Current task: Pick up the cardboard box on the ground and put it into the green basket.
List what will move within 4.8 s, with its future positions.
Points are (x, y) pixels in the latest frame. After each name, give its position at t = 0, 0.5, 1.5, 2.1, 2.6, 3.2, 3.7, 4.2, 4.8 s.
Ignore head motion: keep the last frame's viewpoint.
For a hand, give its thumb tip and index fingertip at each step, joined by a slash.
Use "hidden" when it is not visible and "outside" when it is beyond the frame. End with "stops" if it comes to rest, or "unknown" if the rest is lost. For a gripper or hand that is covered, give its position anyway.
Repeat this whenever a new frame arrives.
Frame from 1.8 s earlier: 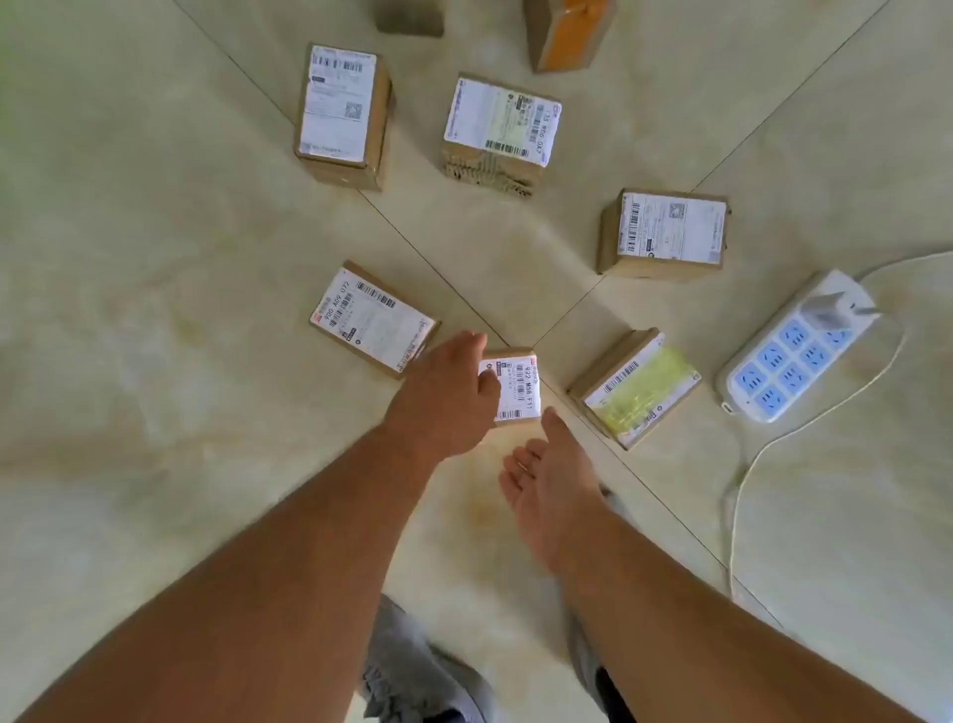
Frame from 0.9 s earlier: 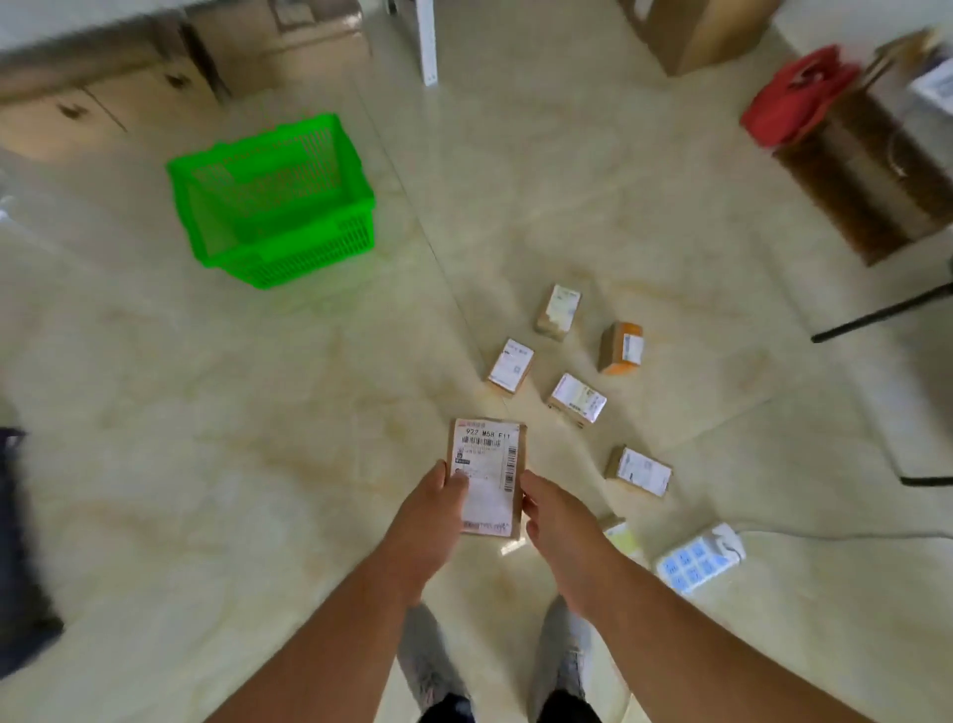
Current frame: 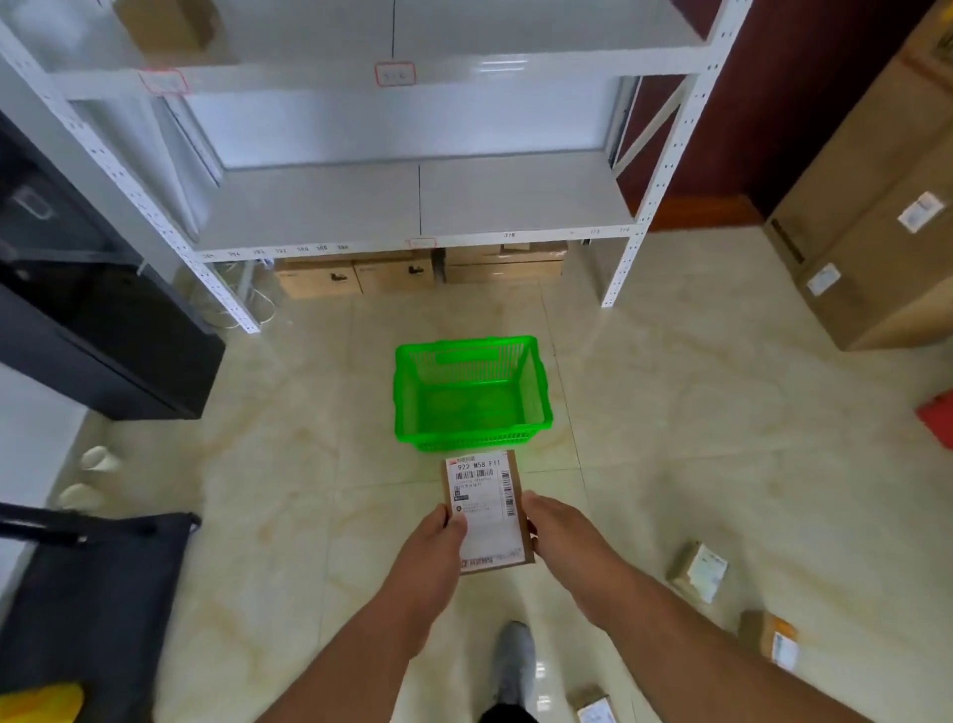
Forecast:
cardboard box with white label: (487, 510) (459, 375) (442, 399) (439, 394) stops
left hand: (458, 516)/(482, 505) (434, 368)/(448, 361) (447, 398)/(446, 391) (447, 398)/(444, 396) (460, 376)/(455, 376) (544, 450)/(537, 443) (615, 571)/(599, 564) (613, 708)/(593, 693) outside
right hand: (525, 494)/(487, 511) (469, 330)/(444, 346) (439, 376)/(444, 382) (451, 383)/(449, 378) (500, 372)/(498, 380) (624, 519)/(613, 530) (703, 674)/(695, 674) outside outside

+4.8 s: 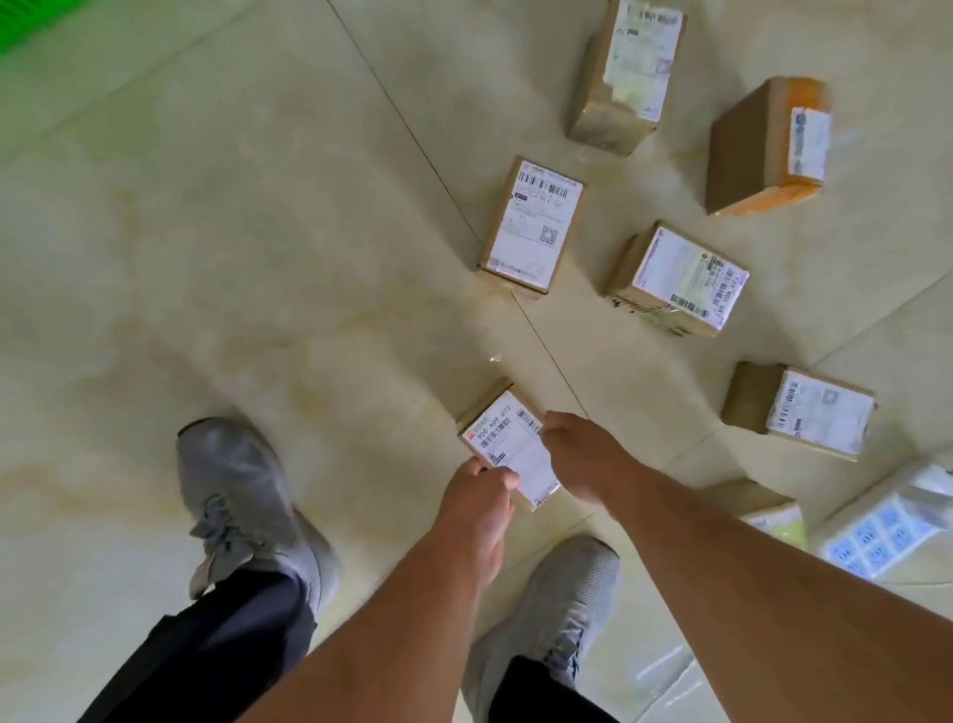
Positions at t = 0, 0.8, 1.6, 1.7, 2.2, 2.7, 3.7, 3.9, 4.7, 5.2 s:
cardboard box with white label: (511, 443) hidden hidden hidden hidden outside outside stops

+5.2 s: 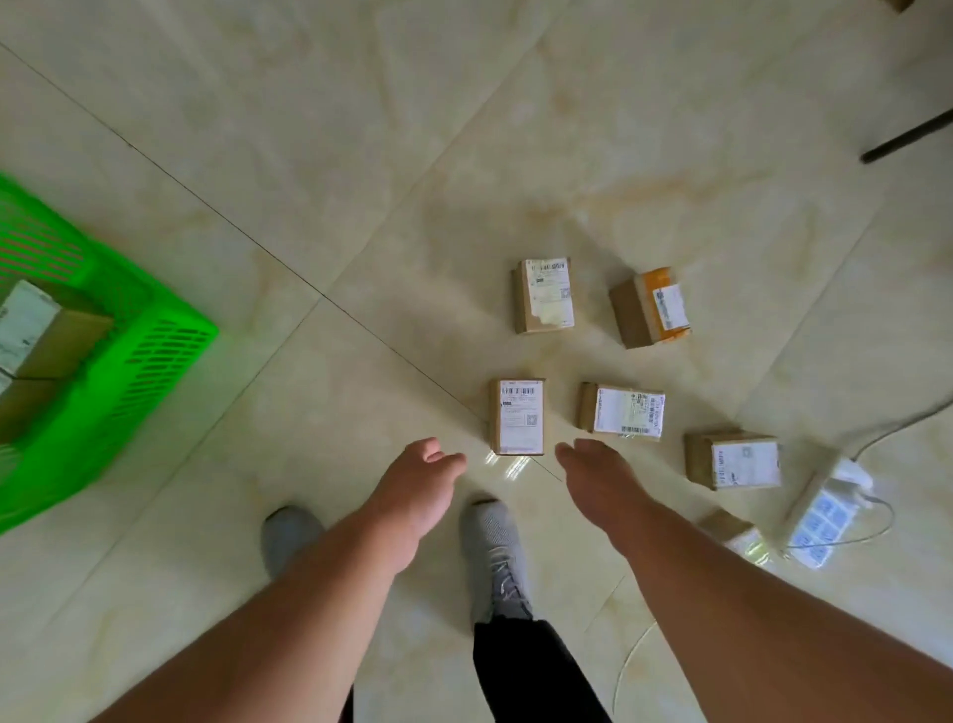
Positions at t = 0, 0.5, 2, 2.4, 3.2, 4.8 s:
cardboard box with white QR-code label: (518, 416) (524, 417) outside outside outside (32, 449)
left hand: (461, 456)/(439, 440) (513, 431)/(484, 413) outside outside outside/(6, 433) unknown
right hand: (566, 444)/(565, 455) (549, 426)/(546, 432) outside outside outside outside/(17, 348)

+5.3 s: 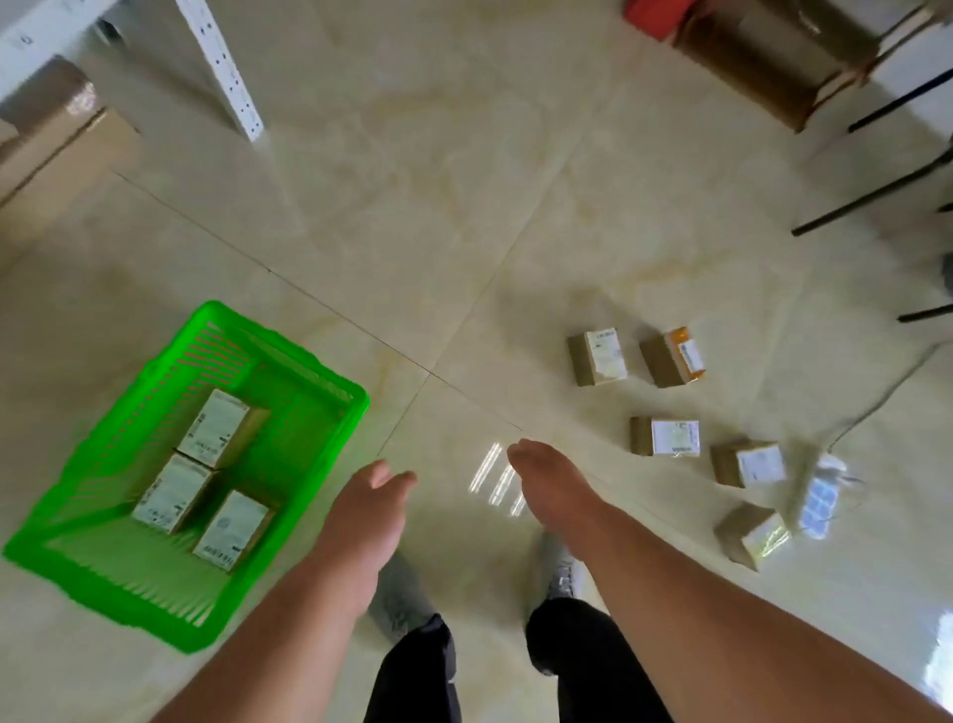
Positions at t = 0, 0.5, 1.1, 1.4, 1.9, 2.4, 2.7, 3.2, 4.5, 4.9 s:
cardboard box with yellow-stained white label: (666, 437) (666, 437) (666, 437) (666, 437) (671, 438) (671, 447) (700, 420) (623, 407) (264, 444) (247, 438)
left hand: (410, 469)/(390, 456) (638, 491)/(602, 472) (742, 451)/(698, 432) (740, 433)/(708, 412) (698, 426)/(678, 406) (695, 438)/(694, 438) (731, 419)/(730, 406) (652, 425)/(651, 406) (252, 473)/(243, 451) (232, 461)/(228, 445)
right hand: (521, 456)/(518, 452) (700, 473)/(681, 469) (781, 499)/(766, 514) (775, 477)/(777, 492) (707, 456)/(706, 461) (703, 458)/(696, 455) (756, 424)/(744, 415) (681, 398)/(664, 400) (256, 419)/(251, 429) (230, 414)/(233, 422)

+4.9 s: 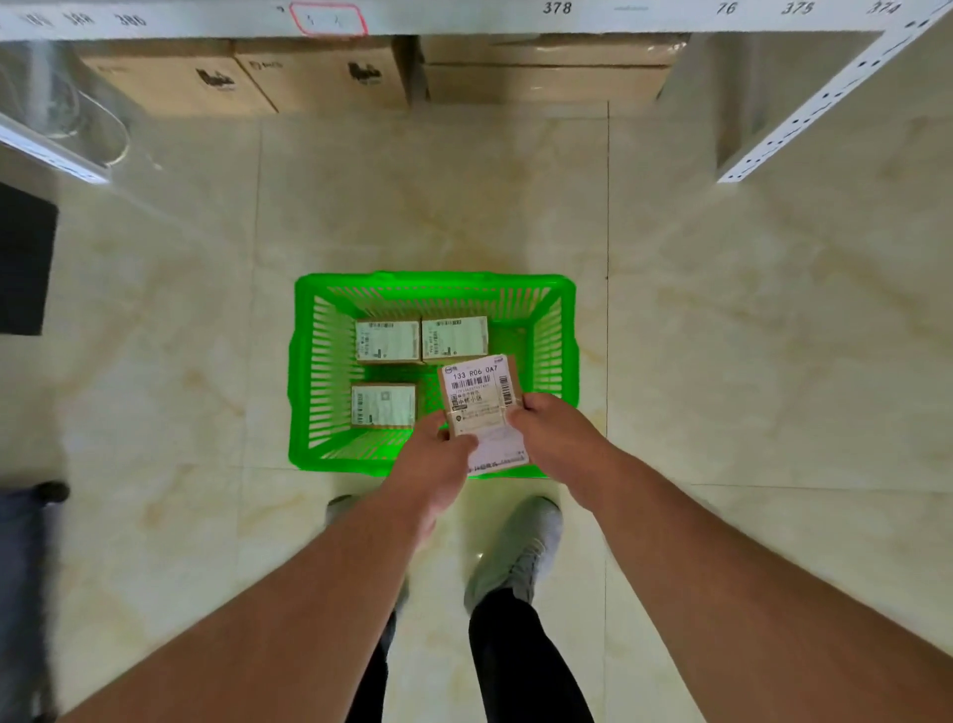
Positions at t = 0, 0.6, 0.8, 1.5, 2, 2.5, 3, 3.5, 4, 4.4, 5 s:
cardboard box with yellow-stained white label: (484, 413) (454, 400) (452, 401) (448, 410) (448, 401) stops
left hand: (473, 443)/(480, 419) (452, 420)/(458, 413) (450, 422)/(458, 407) (447, 423)/(453, 416) (465, 423)/(459, 413) (559, 473)/(545, 434) outside/(667, 680) outside outside outside (759, 691)/(740, 656)
right hand: (509, 409)/(497, 403) (465, 380)/(466, 394) (458, 382)/(457, 388) (452, 391)/(448, 377) (502, 419)/(485, 423) (602, 509)/(591, 497) outside outside outside outside (780, 703)/(763, 685)

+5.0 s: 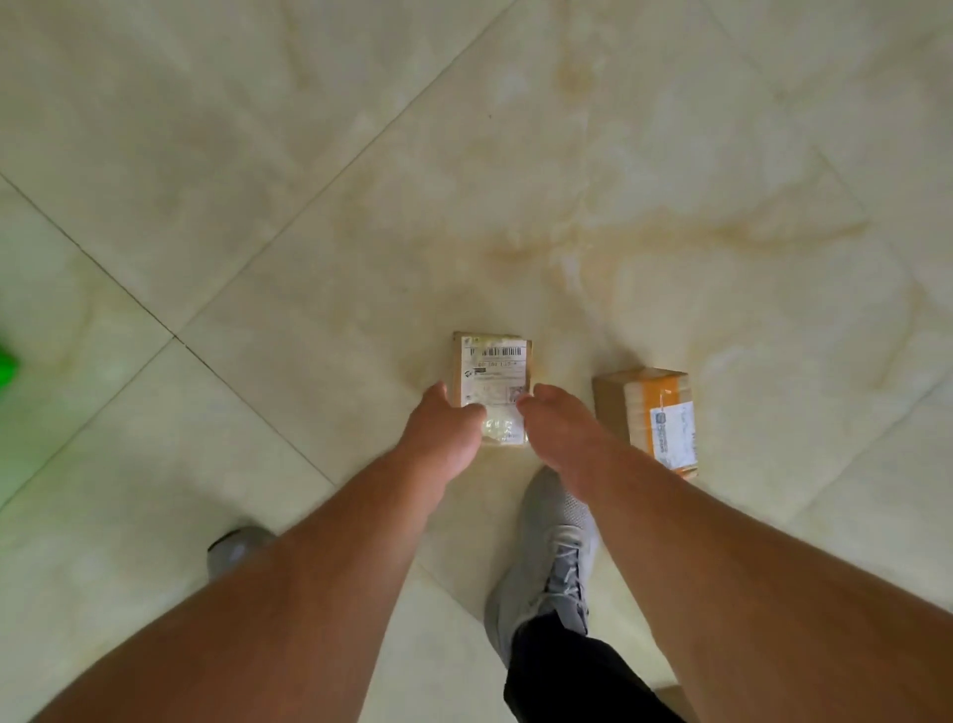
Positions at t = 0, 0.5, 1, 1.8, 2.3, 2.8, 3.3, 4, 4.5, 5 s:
cardboard box with torn yellowish label: (493, 388) (410, 395) outside outside outside outside outside outside stops
left hand: (477, 410)/(459, 388) (358, 459)/(367, 398) unknown
right hand: (523, 397)/(520, 392) (433, 387)/(403, 392) unknown

